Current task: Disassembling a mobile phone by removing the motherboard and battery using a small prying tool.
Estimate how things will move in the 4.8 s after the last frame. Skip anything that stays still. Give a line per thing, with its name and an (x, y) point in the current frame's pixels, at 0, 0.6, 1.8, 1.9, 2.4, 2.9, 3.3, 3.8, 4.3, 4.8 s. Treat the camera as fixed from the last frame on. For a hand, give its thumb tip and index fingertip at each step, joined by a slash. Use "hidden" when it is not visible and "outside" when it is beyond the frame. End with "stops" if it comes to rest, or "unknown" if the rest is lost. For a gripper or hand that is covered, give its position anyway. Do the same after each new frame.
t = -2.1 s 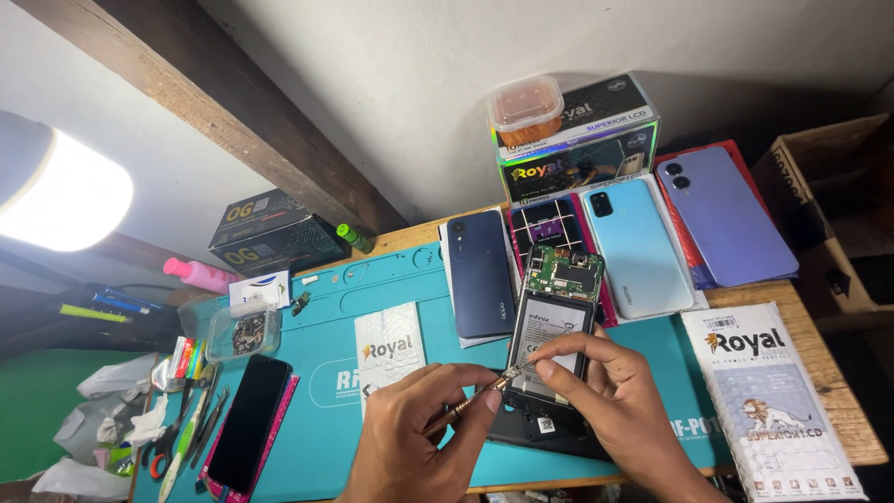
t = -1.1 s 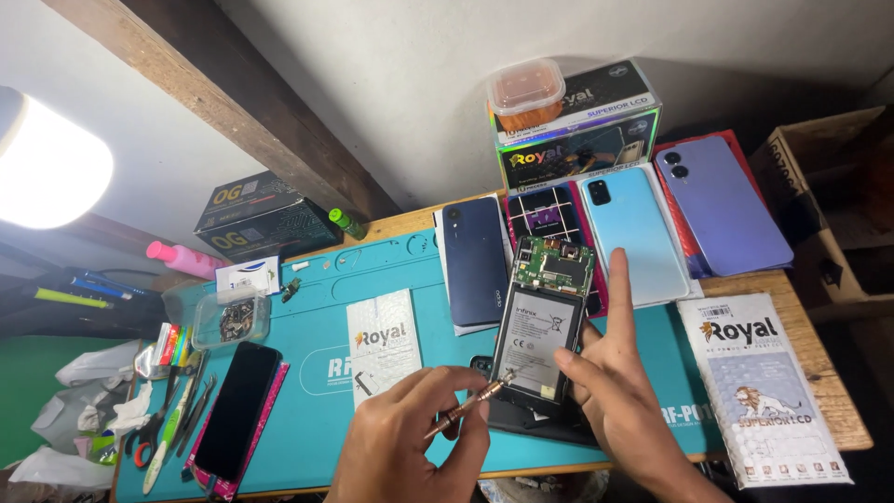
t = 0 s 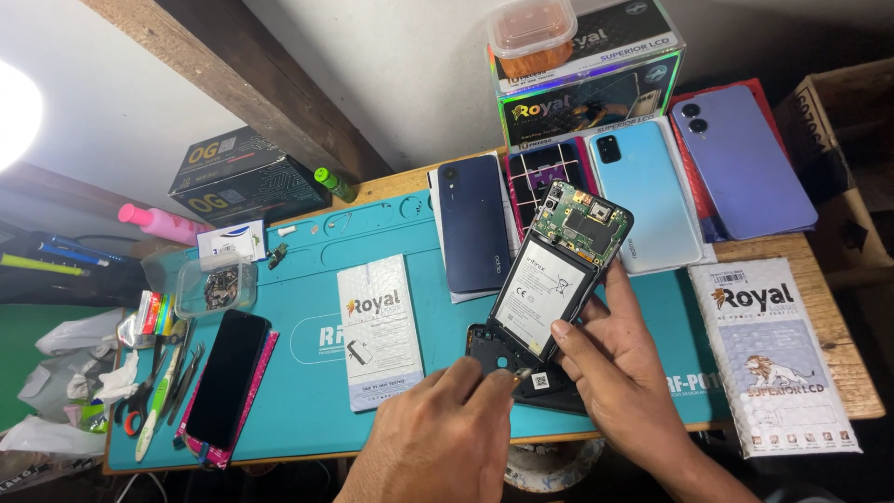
opened phone with exposed green motherboard and white battery: (560, 271) (572, 265) (576, 265) (578, 263) (586, 261) (558, 282) (553, 285) (553, 281) (551, 282) (539, 292)
small copper precision screwdriver: (514, 380) hidden hidden hidden (528, 374) (499, 346) (514, 351) (516, 352) (493, 369) (486, 377)
left hand: (500, 413)/(512, 388) (523, 398)/(511, 364) (515, 396)/(519, 390) (535, 405)/(525, 346) (527, 389)/(503, 407) (503, 358)/(501, 344) (514, 371)/(505, 341) (517, 369)/(507, 341) (502, 378)/(501, 362) (489, 385)/(493, 363)
right hand: (559, 322)/(590, 237) (565, 318)/(598, 232) (566, 321)/(597, 233) (568, 319)/(602, 232) (581, 312)/(641, 221) (550, 334)/(540, 328) (550, 343)/(539, 333) (549, 344)/(538, 335) (557, 332)/(544, 328) (559, 332)/(545, 330)

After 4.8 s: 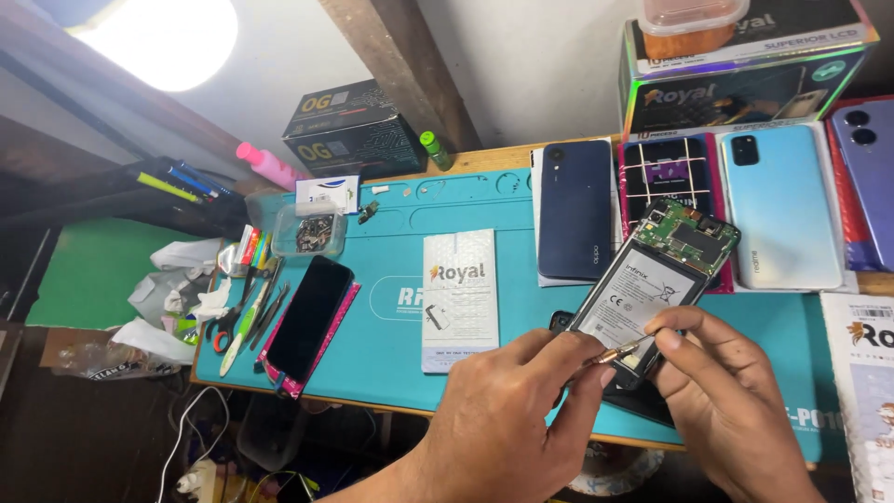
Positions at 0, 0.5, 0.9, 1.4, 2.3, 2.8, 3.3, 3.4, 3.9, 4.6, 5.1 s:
opened phone with exposed green motherboard and white battery: (650, 289) (633, 295) (561, 310) (444, 321) (430, 311) (426, 313) (432, 308) (436, 306) (482, 266) (482, 248) (486, 238)
small copper precision screwdriver: (594, 363) (568, 372) (452, 403) (347, 402) (375, 372) (370, 366) (369, 363) (364, 363) (360, 369) (384, 377) (437, 345)
left hand: (597, 371)/(603, 351) (578, 380)/(579, 366) (464, 411)/(464, 393) (362, 401)/(369, 396) (391, 369)/(405, 368) (387, 362)/(399, 358) (389, 356)/(396, 353) (385, 356)/(390, 351) (374, 370)/(386, 355) (399, 373)/(399, 378) (432, 367)/(428, 364)
right hand: (666, 334)/(651, 329) (647, 341)/(633, 336) (573, 351)/(562, 343) (462, 342)/(462, 337) (454, 318)/(452, 312) (452, 317)/(448, 311) (455, 313)/(450, 309) (457, 314)/(451, 309) (471, 302)/(538, 219) (463, 296)/(534, 214) (470, 285)/(537, 207)

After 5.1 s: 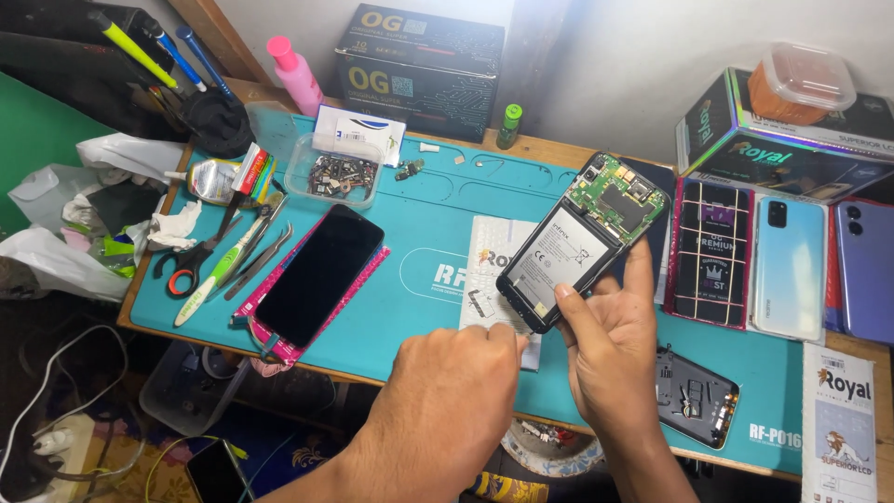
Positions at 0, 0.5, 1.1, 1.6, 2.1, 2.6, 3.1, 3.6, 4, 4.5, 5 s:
opened phone with exposed green motherboard and white battery: (581, 242) (585, 231) (584, 229) (581, 233) (524, 279) (503, 291) stops
small copper precision screwdriver: (520, 342) (525, 327) (526, 327) (526, 327) (431, 286) (427, 286) (432, 303) (433, 283) (413, 278) stops
phone with black screen: (320, 275) (320, 275) (320, 275) (320, 275) (320, 275) (320, 275) (320, 275) (320, 275) (320, 275) (320, 270) (335, 263)
charging cable with teal connectors: (271, 344) (271, 344) (271, 344) (271, 344) (271, 344) (271, 344) (271, 344) (271, 344) (271, 344) (271, 344) (284, 328)
left hand: (503, 362)/(499, 359) (500, 349)/(503, 348) (473, 361)/(515, 331) (496, 347)/(504, 346) (433, 304)/(433, 288) (435, 296)/(421, 278) (416, 316)/(402, 295) (440, 305)/(427, 285) (308, 313)/(316, 313) (291, 329)/(257, 291) (327, 324)/(290, 258)
right hand: (562, 287)/(636, 224) (563, 277)/(639, 217) (562, 275)/(641, 215) (559, 275)/(633, 214) (524, 295)/(541, 247) (509, 302)/(540, 252) (507, 299)/(541, 252) (505, 301)/(536, 252) (497, 291)/(536, 239) (348, 286)/(376, 228) (354, 282)/(385, 228)

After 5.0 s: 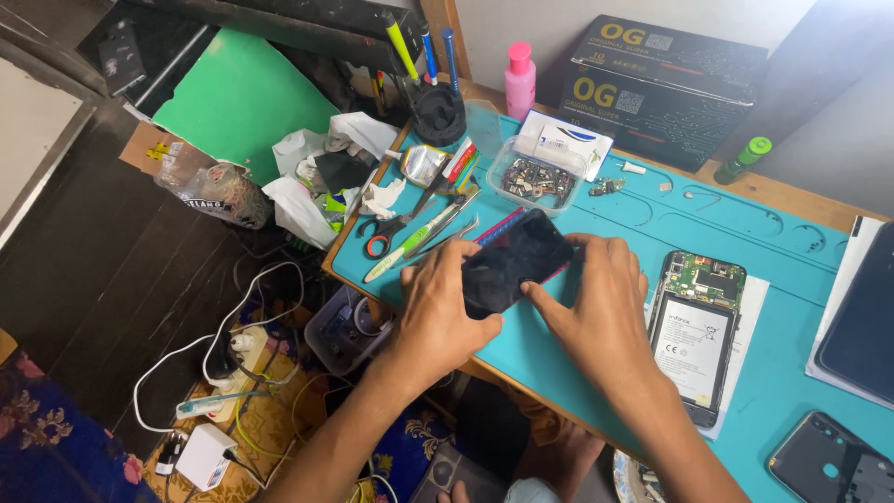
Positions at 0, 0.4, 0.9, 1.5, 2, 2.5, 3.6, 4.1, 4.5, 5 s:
phone with black screen: (511, 264) (509, 252) (586, 230) (646, 253) (565, 330) (556, 338) (592, 249) (594, 249) (590, 250) (582, 249)
charging cable with teal connectors: (454, 313) (469, 305) (490, 293) (459, 289) (473, 298) (472, 307) (500, 301) (521, 309) stops
left hand: (495, 321)/(477, 250) (513, 318)/(478, 237) (494, 308)/(496, 298) (487, 298)/(479, 300) (510, 296)/(506, 310) (511, 302)/(493, 321) (488, 303)/(494, 292) (508, 312)/(508, 308) (510, 313)/(509, 308) (502, 309)/(504, 308)
right hand: (530, 288)/(572, 242) (523, 287)/(548, 244) (587, 256)/(590, 233) (670, 237)/(624, 228) (567, 286)/(507, 321) (556, 294)/(502, 331) (597, 264)/(620, 233) (595, 265)/(618, 239) (591, 267)/(608, 239) (581, 266)/(599, 235)

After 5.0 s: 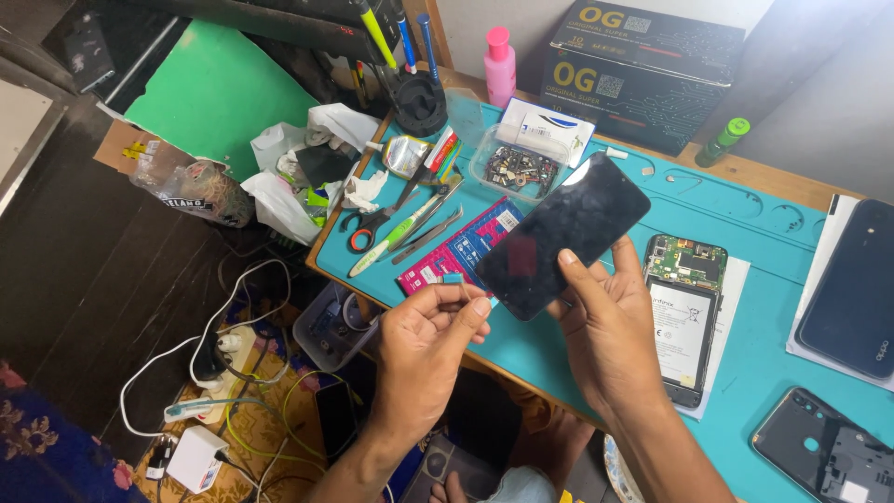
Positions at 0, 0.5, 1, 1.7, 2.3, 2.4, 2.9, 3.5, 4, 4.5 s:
phone with black screen: (563, 236) (592, 208) (573, 216) (512, 241) (482, 250) (478, 250) (472, 266) (476, 254) stops
charging cable with teal connectors: (492, 302) (496, 266) (482, 279) (418, 314) (418, 314) (418, 314) (422, 315) stops
left hand: (484, 299)/(487, 298) (462, 335)/(467, 329) (416, 317)/(412, 310) (374, 324)/(382, 321) (464, 323)/(444, 248) (460, 325)/(440, 252) (459, 329)/(438, 264) (409, 290)/(419, 267) (421, 295)/(428, 264) (410, 324)/(414, 323)
right hand: (560, 253)/(579, 222) (587, 239)/(618, 194) (572, 250)/(601, 206) (516, 275)/(536, 231) (503, 274)/(509, 250) (508, 271)/(503, 249) (510, 282)/(508, 256) (472, 320)/(498, 249) (460, 324)/(498, 242) (465, 315)/(513, 213)

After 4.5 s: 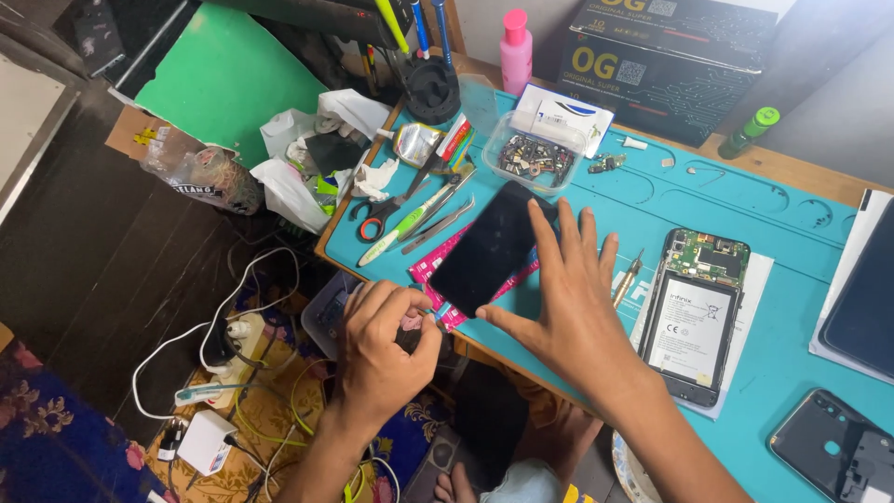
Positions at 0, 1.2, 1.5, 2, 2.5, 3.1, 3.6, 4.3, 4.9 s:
left hand: (423, 317)/(427, 316) (411, 313)/(416, 320) (413, 314)/(414, 307) (438, 319)/(426, 270) (429, 312)/(424, 281) (562, 379)/(557, 372) (563, 370)/(558, 361) (563, 376)/(558, 366) (562, 377)/(559, 367)
right hand: (478, 309)/(530, 206) (462, 317)/(528, 202) (458, 322)/(526, 202) (456, 321)/(523, 202) (465, 316)/(532, 196) (739, 323)/(741, 310) (743, 358)/(765, 328) (702, 351)/(737, 316) (696, 350)/(732, 316)

